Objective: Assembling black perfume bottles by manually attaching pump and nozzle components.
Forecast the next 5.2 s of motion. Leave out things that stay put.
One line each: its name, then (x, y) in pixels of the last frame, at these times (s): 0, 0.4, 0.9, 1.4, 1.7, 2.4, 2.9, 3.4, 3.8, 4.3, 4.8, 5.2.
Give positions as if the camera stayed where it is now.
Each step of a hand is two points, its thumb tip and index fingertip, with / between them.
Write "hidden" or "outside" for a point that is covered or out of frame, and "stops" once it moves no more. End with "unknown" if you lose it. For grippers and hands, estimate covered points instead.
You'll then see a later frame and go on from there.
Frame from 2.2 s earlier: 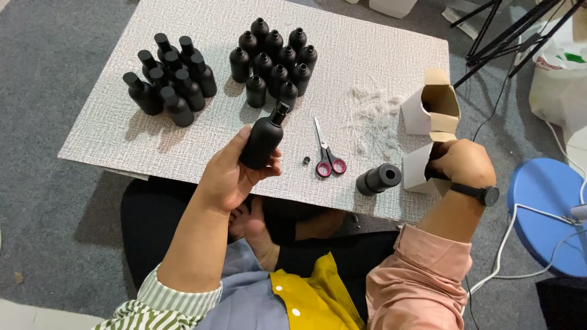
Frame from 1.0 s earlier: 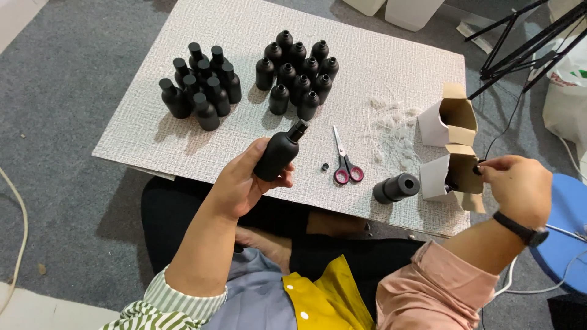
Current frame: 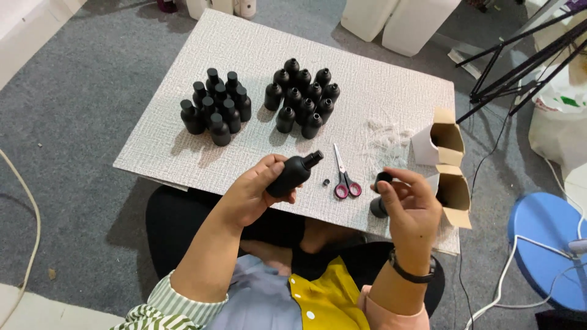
matte black perfume bottle: (291, 175) (298, 166) (290, 148) (281, 143) (284, 146) (288, 141) (287, 139) (286, 139) (290, 138) (290, 142) (291, 146) (291, 149)
black bottle cap: (383, 182) (353, 163) (342, 133) (330, 132) (324, 137) (322, 142) (319, 151) (316, 152) (318, 151) (317, 155) (317, 159) (317, 164)
left hand: (279, 162)/(291, 165) (293, 160)/(297, 153) (291, 142)/(294, 132) (280, 134)/(287, 128) (284, 137)/(289, 131) (289, 134)/(287, 128) (275, 107)/(280, 105) (269, 101)/(268, 107) (281, 102)/(276, 108) (279, 104)/(275, 110) (280, 106)/(278, 114) (282, 112)/(278, 119)
right hand: (382, 186)/(388, 173) (350, 167)/(352, 147) (345, 143)/(350, 125) (335, 140)/(338, 121) (331, 145)/(333, 127) (322, 153)/(328, 134) (312, 158)/(319, 138) (310, 159)/(319, 143) (314, 157)/(320, 144) (312, 163)/(320, 151) (311, 166)/(319, 153) (310, 173)/(317, 157)

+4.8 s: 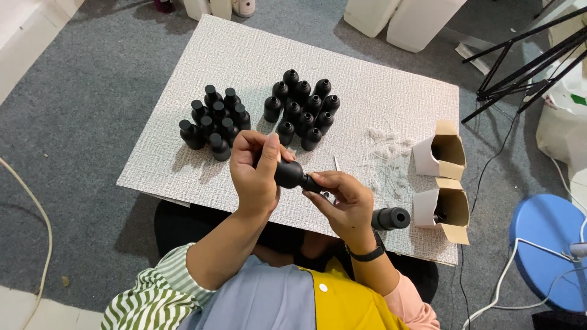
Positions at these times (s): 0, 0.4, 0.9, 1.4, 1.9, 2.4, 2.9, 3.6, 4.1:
matte black perfume bottle: (286, 174) (286, 176) (308, 181) (313, 207) (312, 223) (310, 232) (313, 220) (322, 219) (333, 178)
black bottle cap: (314, 184) (314, 187) (331, 183) (309, 183) (291, 210) (288, 225) (294, 212) (307, 201) (328, 151)
left hand: (274, 136)/(271, 145) (275, 142)/(272, 150) (300, 162)/(298, 166) (304, 190)/(307, 170) (289, 215)/(286, 213) (287, 230)/(282, 234) (281, 218)/(286, 218) (290, 202)/(297, 204) (320, 143)/(338, 134)
right hand: (307, 192)/(315, 179) (307, 196)/(314, 180) (309, 193)/(306, 178) (320, 206)/(312, 195) (304, 235)/(307, 213) (304, 245)/(308, 221) (304, 229)/(308, 215) (326, 201)/(309, 217) (331, 184)/(335, 164)

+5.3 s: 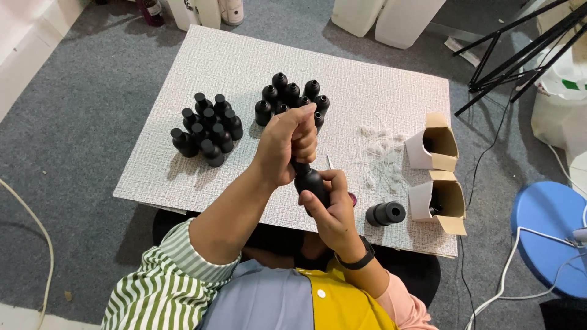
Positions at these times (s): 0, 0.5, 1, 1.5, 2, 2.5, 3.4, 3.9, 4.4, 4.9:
matte black perfume bottle: (311, 188) (311, 198) (310, 201) (317, 192) (299, 203) (287, 228) (296, 217) (301, 200) (304, 188) (311, 189)
black bottle cap: (301, 165) (299, 170) (301, 178) (327, 168) (312, 182) (319, 231) (327, 221) (329, 203) (331, 180) hidden
left hand: (308, 103)/(290, 137) (312, 110)/(283, 140) (316, 119)/(287, 144) (320, 181)/(318, 171) (295, 210)/(304, 210) (288, 214)/(285, 237) (301, 226)/(290, 228) (304, 211)/(294, 209) (306, 174)/(299, 206) (319, 204)/(298, 202)
right hand: (305, 193)/(313, 179) (327, 185)/(304, 180) (322, 186)/(298, 196) (329, 192)/(320, 181) (309, 207)/(319, 183) (308, 235)/(320, 225) (318, 217)/(314, 219) (317, 184)/(313, 197) (339, 158)/(335, 180) (335, 162)/(333, 187)

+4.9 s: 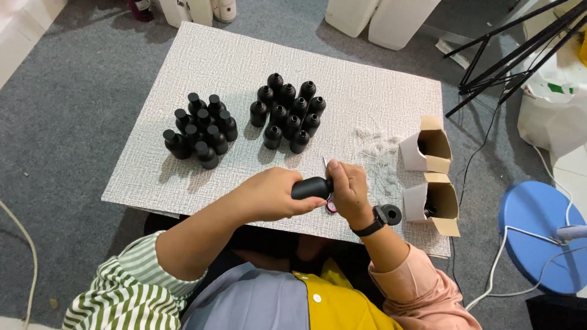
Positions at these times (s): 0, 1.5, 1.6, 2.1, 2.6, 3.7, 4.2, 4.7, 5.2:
matte black perfume bottle: (309, 189) (303, 203) (302, 205) (307, 196) (307, 198) (305, 198) (310, 179) (286, 191) (294, 190)
black bottle cap: hidden (305, 173) (303, 176) (305, 167) (306, 168) (301, 170) (324, 160) (319, 186) (327, 191)
left hand: (318, 204)/(297, 202) (303, 163)/(317, 178) (300, 165)/(314, 181) (300, 163)/(310, 154) (310, 163)/(318, 158) (306, 165)/(315, 160) (304, 185)/(309, 175) (283, 172)/(287, 200) (297, 191)/(290, 193)
right hand: (334, 161)/(331, 186) (315, 199)/(296, 187) (319, 198)/(293, 192) (319, 188)/(298, 182) (312, 191)/(297, 184) (324, 181)/(297, 184) (324, 186)/(320, 159) (309, 196)/(310, 178) (317, 193)/(317, 182)

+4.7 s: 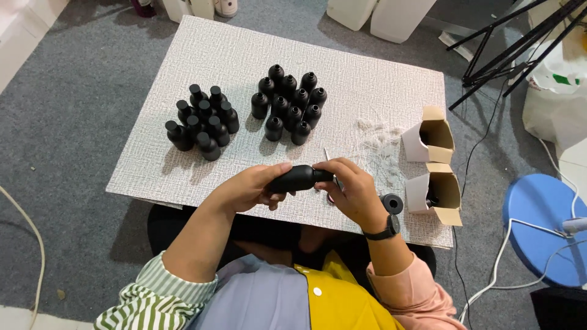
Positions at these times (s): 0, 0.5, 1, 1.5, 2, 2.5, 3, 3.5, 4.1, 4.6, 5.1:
matte black perfume bottle: (291, 180) (299, 178) (300, 181) (296, 184) (299, 191) (300, 191) (301, 191) (308, 194) (305, 196) (302, 210) (300, 215)
black bottle cap: (324, 175) (332, 178) (334, 182) (330, 182) (335, 194) (335, 194) (332, 193) (339, 193) (333, 193) (327, 198) (314, 181)
left hand: (288, 161)/(292, 189) (302, 179)/(296, 181) (298, 191)/(297, 179) (301, 175)/(290, 195) (305, 191)/(297, 206) (307, 198)/(292, 205) (308, 202)/(293, 200) (312, 180)/(310, 214) (315, 201)/(305, 211) (309, 190)/(306, 222) (315, 212)/(301, 226)
right hand: (314, 185)/(315, 166) (321, 181)/(321, 170) (327, 185)/(321, 181) (325, 191)/(325, 170) (332, 201)/(330, 183) (333, 201)/(325, 194) (332, 192)/(327, 204) (344, 189)/(337, 185) (342, 178)/(333, 198) (328, 190)/(333, 201) (328, 183)/(328, 204)

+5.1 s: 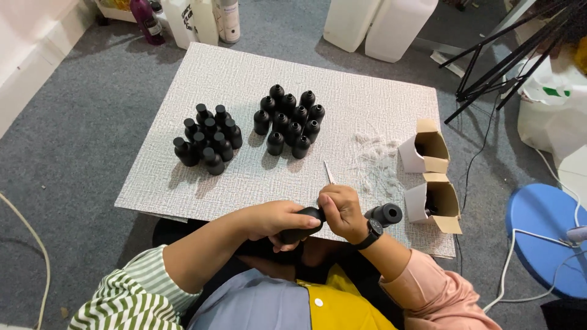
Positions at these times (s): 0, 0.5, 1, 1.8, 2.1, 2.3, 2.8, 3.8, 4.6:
matte black perfume bottle: (301, 225) (304, 215) (289, 181) (274, 183) (257, 169) (250, 161) (240, 153) stops
black bottle cap: (314, 191) (305, 180) (298, 171) (278, 176) (259, 162) (250, 154) (240, 146) stops
left hand: (315, 222)/(302, 236) (313, 229)/(301, 223) (291, 202)/(283, 177) (287, 217)/(253, 171) (285, 212)/(237, 171) (281, 211)/(236, 170) (279, 212)/(237, 171) (278, 200)/(267, 185) (320, 205)/(319, 200)
right hand: (327, 193)/(328, 214) (318, 188)/(323, 209) (282, 198)/(290, 170) (276, 191)/(278, 168) (257, 177)/(259, 155) (249, 171)/(249, 154) (241, 164)/(243, 147) (312, 218)/(322, 200) (403, 160)/(401, 151)

